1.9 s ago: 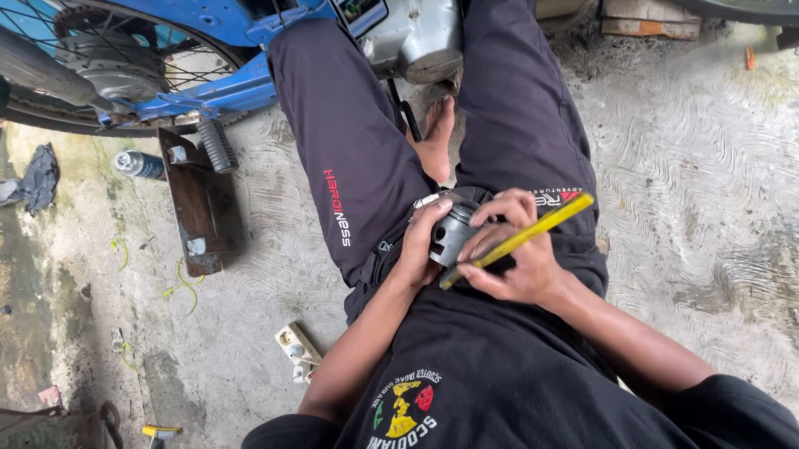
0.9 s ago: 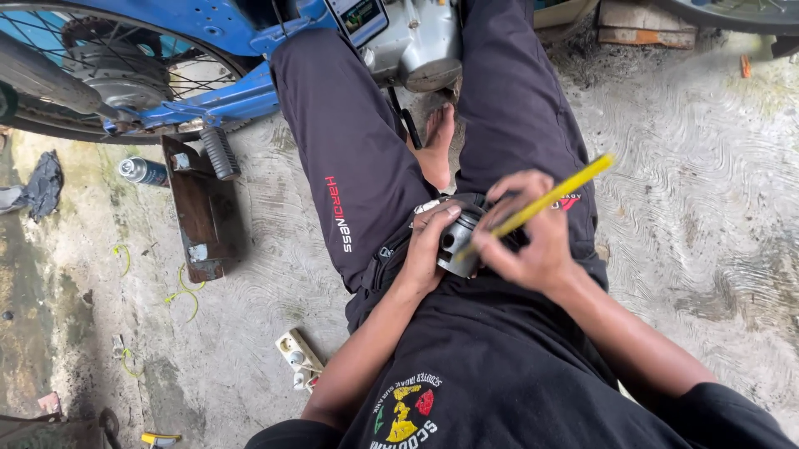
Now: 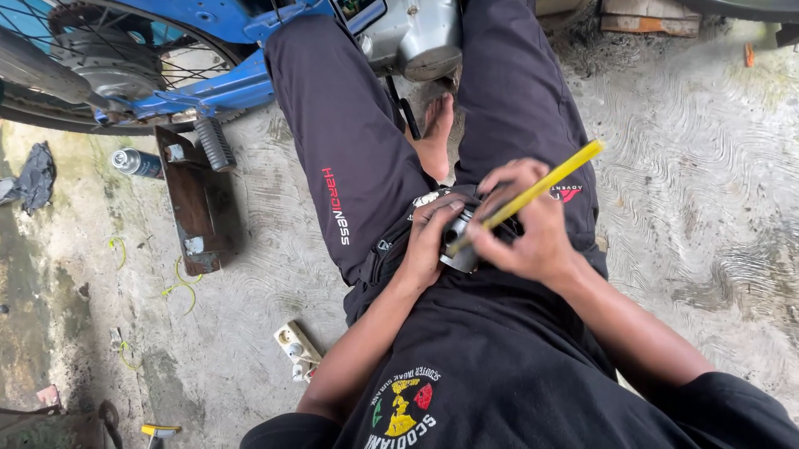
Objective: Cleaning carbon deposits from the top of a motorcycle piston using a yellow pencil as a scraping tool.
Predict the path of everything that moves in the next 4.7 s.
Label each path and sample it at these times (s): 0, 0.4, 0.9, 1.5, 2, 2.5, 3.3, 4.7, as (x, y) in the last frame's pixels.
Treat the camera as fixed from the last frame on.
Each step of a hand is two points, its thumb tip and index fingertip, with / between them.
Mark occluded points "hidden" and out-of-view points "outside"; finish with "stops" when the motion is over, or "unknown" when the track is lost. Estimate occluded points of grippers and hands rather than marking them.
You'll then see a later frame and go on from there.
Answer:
long yellow scraping tool: (524, 198) (528, 199) (539, 200) (520, 234) (528, 231) (542, 206) (548, 202) (522, 223)
left hand: (459, 205)/(473, 207) (460, 204)/(474, 208) (461, 208)/(477, 209) (453, 204)/(470, 203) (452, 202)/(472, 202) (447, 198)/(469, 202) (444, 193)/(471, 210) (450, 201)/(468, 205)
right hand: (467, 224)/(485, 212) (469, 226)/(488, 217) (481, 220)/(500, 216) (463, 255)/(482, 254) (469, 255)/(490, 242) (484, 227)/(504, 228) (487, 220)/(507, 221) (465, 247)/(485, 243)

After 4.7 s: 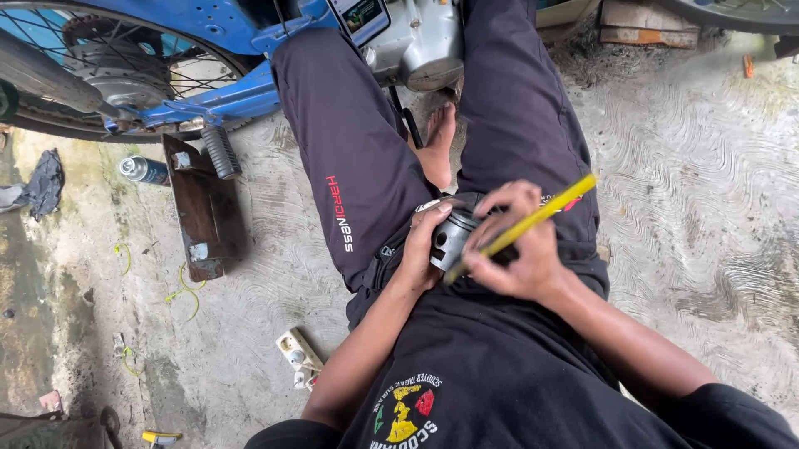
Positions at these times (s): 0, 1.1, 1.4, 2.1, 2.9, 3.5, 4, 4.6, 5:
long yellow scraping tool: (521, 228) (522, 231) (517, 240) (533, 214) (543, 206) (517, 237) (537, 208) (540, 214) (512, 246)
right hand: (464, 253)/(484, 248) (463, 257)/(484, 254) (456, 265)/(478, 261) (468, 236)/(489, 236) (483, 230)/(500, 229) (459, 264)/(477, 258) (481, 234)/(498, 230) (473, 239)/(496, 234) (453, 270)/(473, 262)

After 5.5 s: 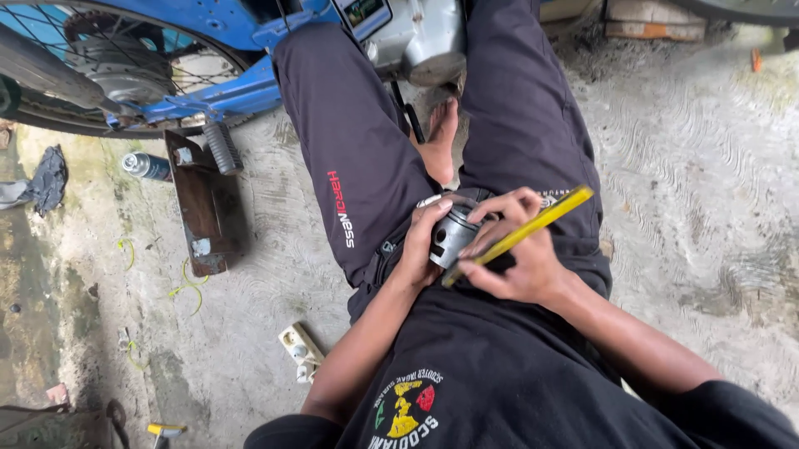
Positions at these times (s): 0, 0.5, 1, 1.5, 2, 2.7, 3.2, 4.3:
metal piston: (453, 237) (457, 240) (456, 236) (459, 246) (465, 247) (469, 246) (462, 236) (461, 228)
long yellow scraping tool: (517, 237) (542, 216) (538, 204) (538, 212) (545, 209) (560, 220) (571, 202) (540, 203)
left hand: (450, 203)/(469, 207) (457, 205)/(479, 209) (452, 204)/(473, 208) (454, 208)/(474, 210) (458, 212)/(478, 213) (498, 270)/(482, 216) (498, 253)/(457, 204) (499, 246)/(452, 197)
right hand: (456, 264)/(474, 256) (476, 237)/(499, 232) (477, 224)/(496, 223) (470, 238)/(495, 231) (479, 237)/(500, 231) (489, 222)/(509, 228) (509, 210)/(525, 215) (479, 211)/(495, 215)

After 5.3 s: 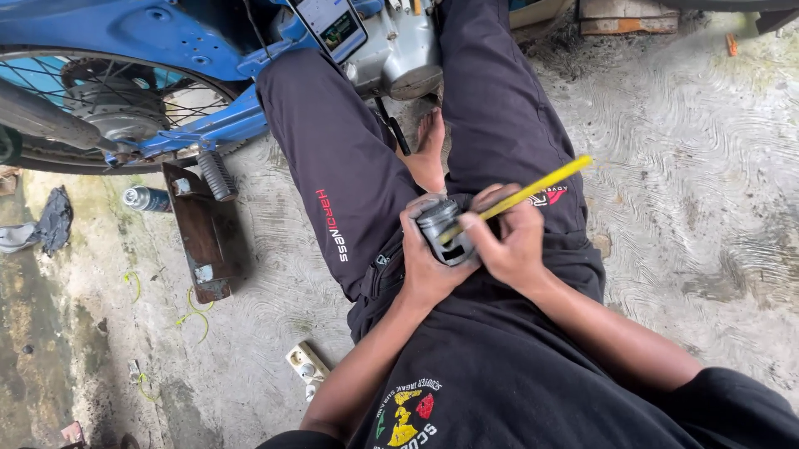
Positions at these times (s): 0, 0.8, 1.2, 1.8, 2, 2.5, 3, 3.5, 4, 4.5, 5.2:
long yellow scraping tool: (516, 198) (515, 198) (522, 194) (524, 185) (510, 195) (507, 199) (506, 202) (508, 196) (506, 190) (507, 190) (512, 181)
left hand: (481, 246)/(432, 203) (482, 244)/(430, 204) (479, 247)/(430, 203) (478, 244)/(429, 202) (475, 244)/(428, 201) (473, 242)/(428, 200) (471, 249)/(431, 204) (474, 248)/(435, 201) (477, 243)/(436, 198) (477, 229)/(432, 198) (419, 232)/(432, 200)
right hand: (460, 216)/(477, 215) (461, 216)/(478, 211) (469, 206)/(482, 206) (482, 201)/(490, 198) (458, 213)/(473, 210) (454, 222)/(473, 216) (451, 226)/(470, 222) (461, 219)/(477, 217) (462, 218)/(477, 218) (465, 214)/(476, 215) (474, 204)/(478, 204)

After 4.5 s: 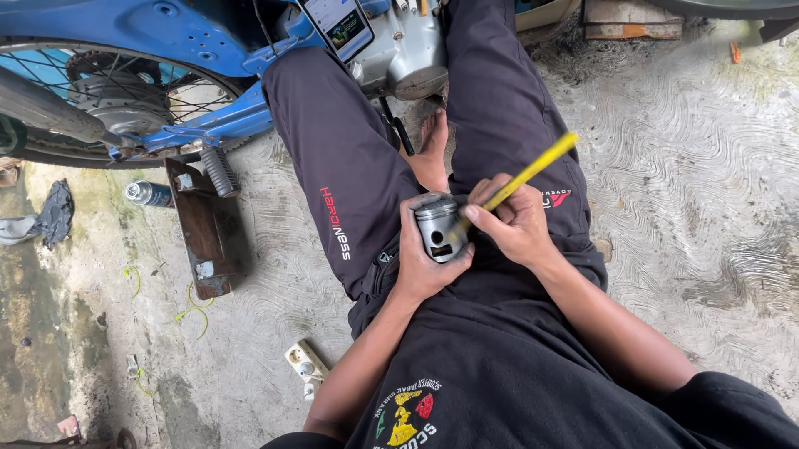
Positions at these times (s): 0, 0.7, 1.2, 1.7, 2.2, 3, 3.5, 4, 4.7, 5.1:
metal piston: (441, 229) (437, 227) (433, 228) (427, 216) (430, 213) (439, 217) (442, 219) (438, 218) (428, 218) (437, 225)
long yellow scraping tool: (512, 187) (516, 177) (514, 185) (519, 185) (500, 204) (515, 181) (526, 185) (525, 181) (523, 195) (524, 200)
left hand: (481, 225)/(437, 194) (423, 227)/(436, 196) (438, 214)/(429, 203) (418, 206)/(425, 180) (418, 197)/(433, 176) (461, 229)/(434, 187) (467, 224)/(440, 192) (470, 222)/(435, 190) (463, 215)/(424, 197) (471, 216)/(433, 200)
right hand: (468, 211)/(480, 211) (478, 201)/(482, 200) (463, 211)/(473, 205) (471, 204)/(480, 205) (444, 227)/(456, 223) (463, 198)/(473, 198) (477, 197)/(483, 199) (475, 193)/(481, 199) (468, 198)/(483, 203) (469, 205)/(482, 212)

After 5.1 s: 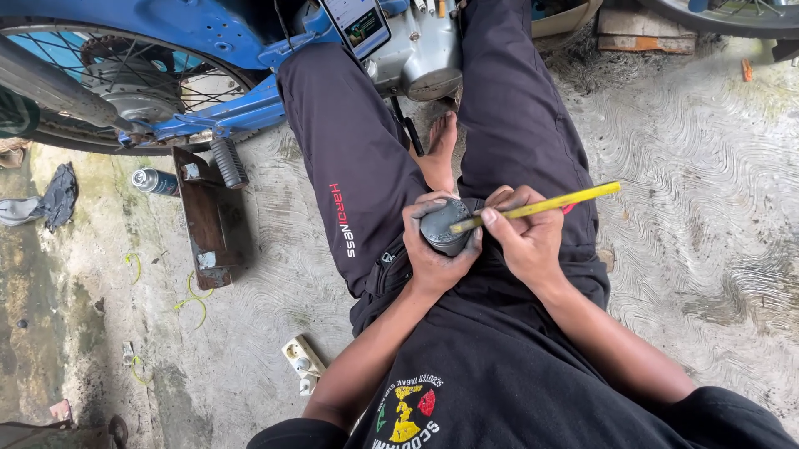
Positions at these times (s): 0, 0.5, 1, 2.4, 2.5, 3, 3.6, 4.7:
metal piston: (447, 228) (450, 232) (451, 234) (461, 238) stops
long yellow scraping tool: (534, 207) (524, 199) (538, 180) (541, 186) (541, 194) (558, 187) (552, 185) (549, 188)
left hand: (481, 220)/(444, 203) (488, 232)/(454, 206) (485, 239)/(457, 210) (491, 246)/(463, 215) (492, 244)/(464, 213) stops
right hand: (478, 209)/(491, 218) (482, 224)/(496, 223) (498, 199)/(506, 203) (496, 202)/(501, 215) (492, 211)/(499, 225) (507, 197)/(510, 214) stops

